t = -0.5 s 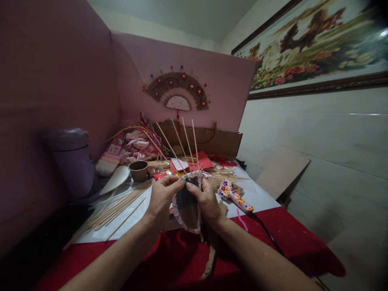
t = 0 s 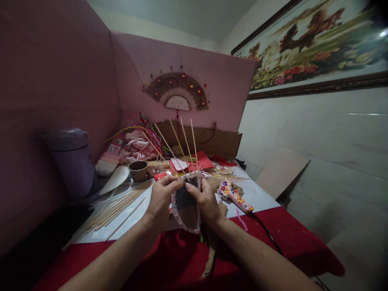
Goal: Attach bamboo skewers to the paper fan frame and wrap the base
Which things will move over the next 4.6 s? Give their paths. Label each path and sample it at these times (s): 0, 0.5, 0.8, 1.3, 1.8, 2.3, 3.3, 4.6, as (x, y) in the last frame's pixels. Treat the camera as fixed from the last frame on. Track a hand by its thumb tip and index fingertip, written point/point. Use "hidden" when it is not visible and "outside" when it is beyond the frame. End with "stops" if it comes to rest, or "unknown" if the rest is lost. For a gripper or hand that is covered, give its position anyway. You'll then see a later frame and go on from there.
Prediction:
left hand: (185, 181)/(182, 182) (185, 181)/(182, 182) (185, 181)/(182, 182) (185, 181)/(182, 182) (184, 181)/(182, 182) (184, 179)/(181, 179) (178, 178)/(176, 178) (178, 179)/(177, 183)
right hand: (187, 184)/(187, 180) (187, 184)/(187, 180) (187, 184)/(187, 180) (187, 184)/(187, 180) (187, 184)/(187, 180) (186, 183)/(186, 179) (180, 180)/(179, 175) (181, 182)/(180, 179)

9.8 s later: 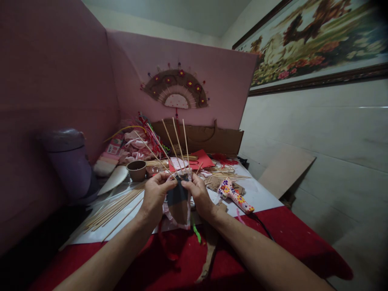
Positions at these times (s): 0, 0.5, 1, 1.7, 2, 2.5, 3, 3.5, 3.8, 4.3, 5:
pink-trimmed cardboard fan frame with skewers: (179, 199) (179, 199) (178, 199) (179, 199) (180, 199) (181, 198) (183, 197) (183, 197) (182, 198) (184, 197) (187, 193)
left hand: (179, 181)/(174, 178) (180, 181)/(175, 177) (179, 182)/(175, 176) (177, 184)/(176, 178) (176, 184)/(175, 181) (176, 176)/(178, 178) (167, 174)/(163, 172) (175, 175)/(172, 171) (171, 171)/(172, 168) (161, 169)/(171, 171) (156, 165)/(156, 182)
right hand: (182, 182)/(179, 176) (182, 182)/(179, 176) (181, 183)/(180, 177) (181, 183)/(179, 177) (181, 183)/(180, 178) (182, 181)/(181, 176) (185, 180)/(183, 177) (183, 181)/(183, 178) (183, 181)/(183, 178) (185, 179)/(184, 178) (190, 174)/(190, 173)

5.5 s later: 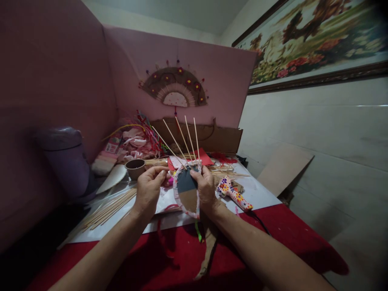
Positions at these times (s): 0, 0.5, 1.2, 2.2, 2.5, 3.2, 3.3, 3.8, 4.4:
pink-trimmed cardboard fan frame with skewers: (187, 190) (188, 189) (191, 187) (190, 187) (183, 193) (182, 195) (182, 196) (182, 200) (182, 200)
left hand: (169, 170)/(169, 170) (170, 175)/(172, 172) (174, 173)/(173, 176) (168, 178)/(171, 174) (161, 172)/(165, 171) (167, 171)/(168, 172) (170, 172)/(171, 174) (182, 183)/(181, 177) (184, 189)/(185, 178)
right hand: (192, 171)/(193, 170) (193, 170)/(193, 169) (197, 168)/(196, 169) (196, 168)/(196, 169) (184, 177)/(184, 179) (186, 178)/(190, 177) (186, 177)/(187, 176) (181, 181)/(175, 181) (184, 177)/(185, 182)

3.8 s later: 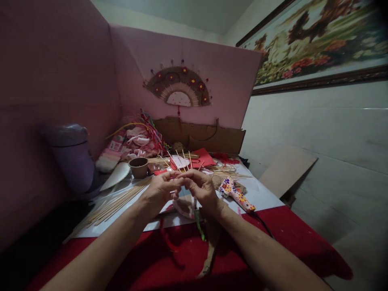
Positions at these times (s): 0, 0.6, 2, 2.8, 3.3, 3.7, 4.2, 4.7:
pink-trimmed cardboard fan frame with skewers: (185, 199) (185, 199) (183, 190) (167, 180) (170, 182) (181, 190) stops
left hand: (186, 181)/(185, 176) (188, 188)/(188, 177) (183, 182)/(183, 178) (167, 168)/(165, 165) (170, 168)/(168, 165) (178, 172)/(178, 171) stops
right hand: (184, 180)/(179, 180) (188, 176)/(188, 181) (192, 168)/(194, 174) (186, 202)/(182, 210) (183, 175)/(189, 187) (178, 184)/(178, 179) (177, 187)/(177, 180) (177, 187)/(177, 180)

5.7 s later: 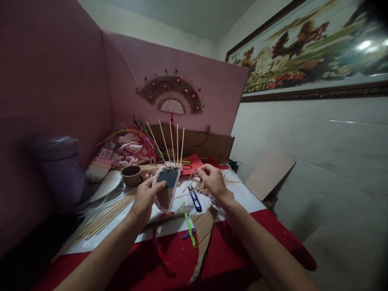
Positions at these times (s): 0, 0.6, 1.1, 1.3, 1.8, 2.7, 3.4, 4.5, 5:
pink-trimmed cardboard fan frame with skewers: (166, 188) (167, 191) (169, 193) (174, 195) (178, 199) stops
floral hot glue gun: hidden (219, 191) (236, 180) (225, 181) (207, 183) (203, 183) stops
left hand: (169, 181)/(168, 178) (170, 183)/(170, 180) (172, 185)/(173, 185) (176, 186)/(179, 185) (182, 192)/(185, 187) (182, 192)/(186, 189) (183, 192)/(186, 189) (180, 191)/(184, 187) (180, 191)/(183, 188)
right hand: (199, 169)/(200, 175) (223, 197)/(221, 187) (234, 181)/(230, 183) (223, 188)/(221, 196) (202, 195)/(207, 213) (199, 194)/(205, 211) (199, 195)/(202, 214) (198, 195)/(200, 213) (199, 193)/(199, 211)

